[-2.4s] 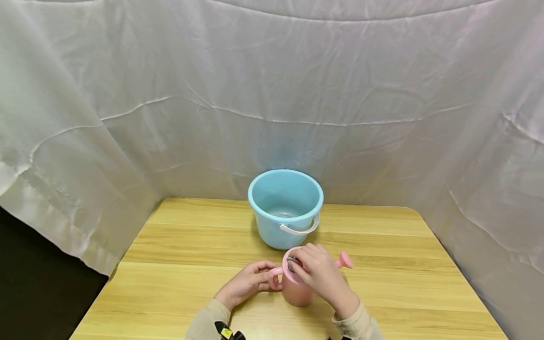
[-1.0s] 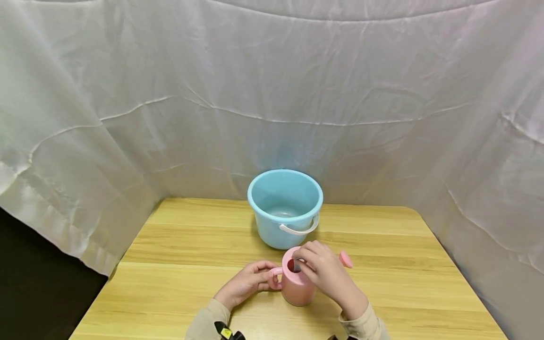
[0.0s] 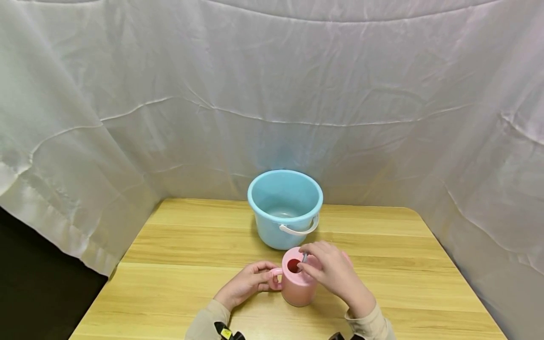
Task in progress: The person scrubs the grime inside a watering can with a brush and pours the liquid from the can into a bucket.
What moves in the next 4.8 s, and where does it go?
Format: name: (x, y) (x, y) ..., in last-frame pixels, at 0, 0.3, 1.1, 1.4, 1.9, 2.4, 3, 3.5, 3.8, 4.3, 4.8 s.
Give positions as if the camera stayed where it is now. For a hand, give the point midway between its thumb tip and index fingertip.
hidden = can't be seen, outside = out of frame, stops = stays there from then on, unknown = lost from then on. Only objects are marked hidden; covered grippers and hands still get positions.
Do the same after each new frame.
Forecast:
small grey cleaning brush: (304, 259) (302, 260) (302, 260) (295, 264) (297, 262) (299, 259) (300, 261) (303, 263) (303, 263) (296, 260) (296, 258)

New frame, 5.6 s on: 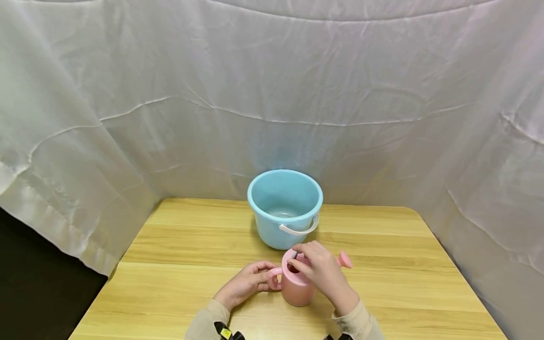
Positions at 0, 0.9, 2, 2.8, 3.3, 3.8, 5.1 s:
right hand: (292, 257) (298, 253) (300, 249) (303, 261) (307, 254) (308, 251) (300, 259)

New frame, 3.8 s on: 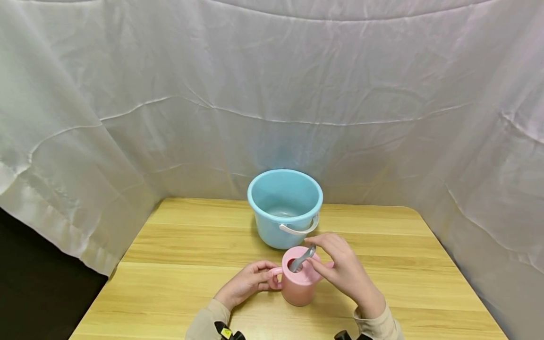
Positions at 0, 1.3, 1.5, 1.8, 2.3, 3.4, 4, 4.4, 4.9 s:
small grey cleaning brush: (303, 258) (299, 263) (299, 262) (298, 262) (295, 265) (294, 263) (294, 267) (291, 265) (287, 265)
right hand: (308, 251) (300, 259) (303, 256) (303, 256) (296, 261) (288, 265) (289, 268) (290, 264) (285, 263)

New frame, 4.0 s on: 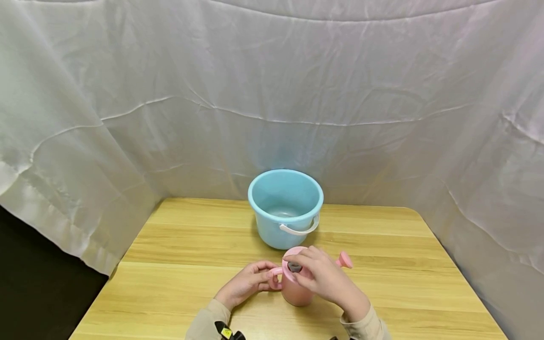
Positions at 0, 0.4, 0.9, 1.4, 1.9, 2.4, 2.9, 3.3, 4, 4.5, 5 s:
small grey cleaning brush: (294, 267) (291, 265) (287, 265) (287, 264) (292, 257) (293, 256) (291, 258) (287, 260) (293, 256) (293, 256) (288, 259)
right hand: (290, 268) (291, 264) (285, 263) (285, 264) (290, 256) (292, 255) (289, 257) (286, 261) (293, 254) (293, 254) (288, 259)

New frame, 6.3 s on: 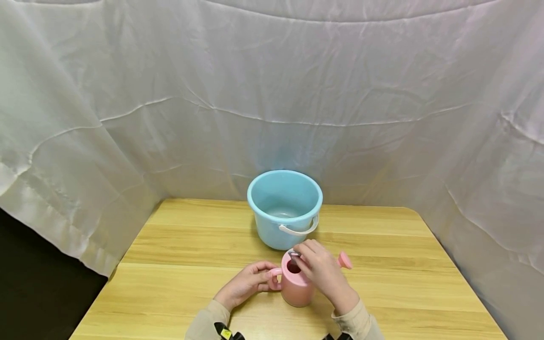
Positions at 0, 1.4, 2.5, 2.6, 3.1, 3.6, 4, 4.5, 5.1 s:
right hand: (295, 255) (297, 255) (306, 254) (306, 253) (299, 259) (293, 264) (297, 265) (299, 256) (296, 257)

